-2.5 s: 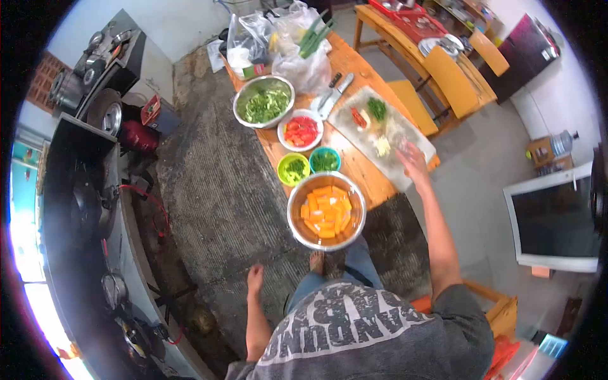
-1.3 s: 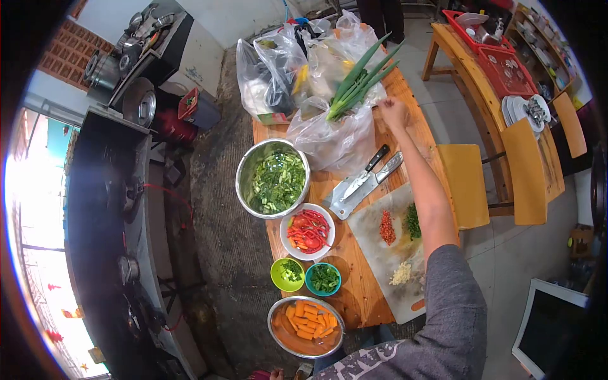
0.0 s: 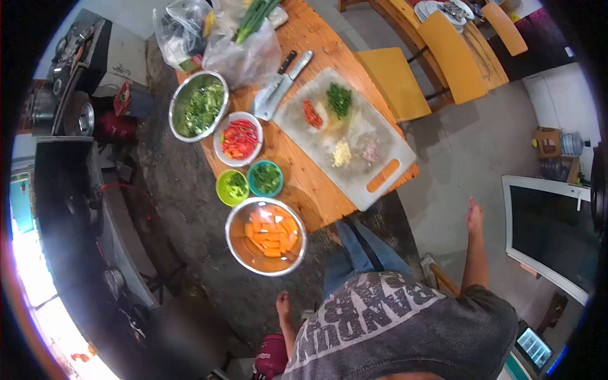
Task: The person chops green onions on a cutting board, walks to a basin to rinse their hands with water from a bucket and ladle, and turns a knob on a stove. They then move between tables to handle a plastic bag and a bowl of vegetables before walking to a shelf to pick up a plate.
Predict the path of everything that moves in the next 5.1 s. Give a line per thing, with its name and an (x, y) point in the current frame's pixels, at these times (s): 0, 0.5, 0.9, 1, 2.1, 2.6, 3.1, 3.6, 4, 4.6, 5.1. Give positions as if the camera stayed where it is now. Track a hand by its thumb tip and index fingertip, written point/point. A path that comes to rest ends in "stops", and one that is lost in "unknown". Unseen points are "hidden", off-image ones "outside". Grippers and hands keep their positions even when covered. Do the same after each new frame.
thin white translucent plastic bag: outside outside outside outside outside outside outside outside (481, 287) (517, 292) (509, 337)
left hand: (286, 292)/(287, 292) (325, 285)/(326, 285) (376, 264)/(373, 260) (378, 264)/(378, 264) (426, 216)/(430, 219) (416, 212)/(419, 215) (424, 208)/(426, 211) (422, 166)/(408, 175) (475, 276)/(446, 263) (513, 288)/(503, 293) (509, 324)/(498, 326)
right hand: (470, 195)/(471, 204) (474, 165)/(476, 173) (460, 103)/(459, 108) (455, 96)/(454, 100) outside outside outside outside (519, 259)/(517, 275) (518, 288)/(515, 290) (518, 342)/(512, 345)

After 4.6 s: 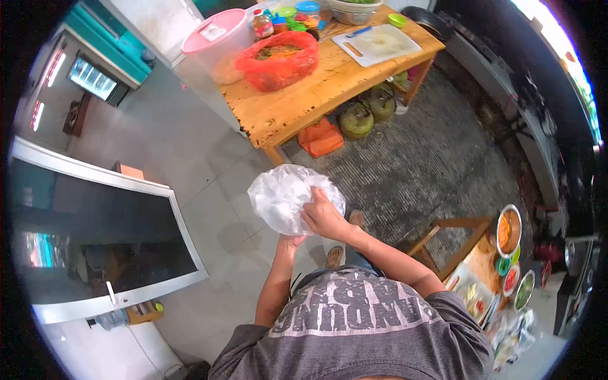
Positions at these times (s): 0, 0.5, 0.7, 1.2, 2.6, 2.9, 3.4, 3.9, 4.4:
thin white translucent plastic bag: (290, 198) (268, 113) (262, 77) (269, 6) (249, 35) (249, 35) (249, 35) hidden hidden
left hand: (295, 200)/(308, 190) (261, 138)/(276, 133) (257, 107)/(270, 104) (231, 49)/(230, 56) (238, 32)/(232, 30) (342, 89)/(350, 80) (378, 126)/(369, 130) (421, 106)/(417, 106) (486, 87)/(483, 87)
right hand: (311, 211)/(313, 206) (287, 127)/(287, 117) (286, 91)/(282, 64) (283, 16)/(289, 3) (324, 21)/(323, 25) (372, 177)/(381, 186) (404, 216)/(398, 221) (470, 175)/(468, 178) (550, 164)/(548, 163)

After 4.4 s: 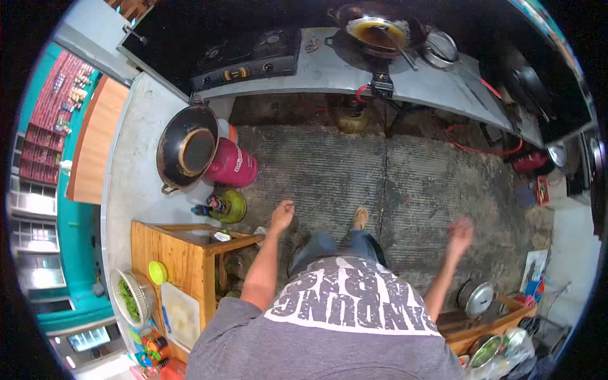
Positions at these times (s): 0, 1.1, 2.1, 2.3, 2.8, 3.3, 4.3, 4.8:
clear plastic bag of groceries with white and black packets: (518, 344) (518, 344) (518, 344) (518, 344) (518, 344) (518, 344) (518, 344) (540, 273)
left hand: (293, 209)/(292, 205) (303, 130)/(305, 132) (373, 168)/(370, 169) (385, 159)/(385, 157) (436, 142)/(450, 160) (430, 138)/(436, 153) unknown

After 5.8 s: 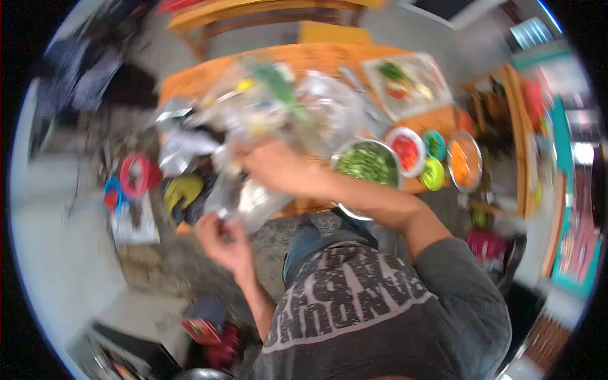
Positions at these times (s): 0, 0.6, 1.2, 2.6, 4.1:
left hand: (228, 219)/(217, 214) (417, 232)/(421, 211) (463, 234)/(465, 226) (434, 80)/(427, 81) outside
right hand: (256, 170)/(244, 160) (434, 260)/(436, 260) (424, 291)/(423, 291) (486, 79)/(485, 79) outside

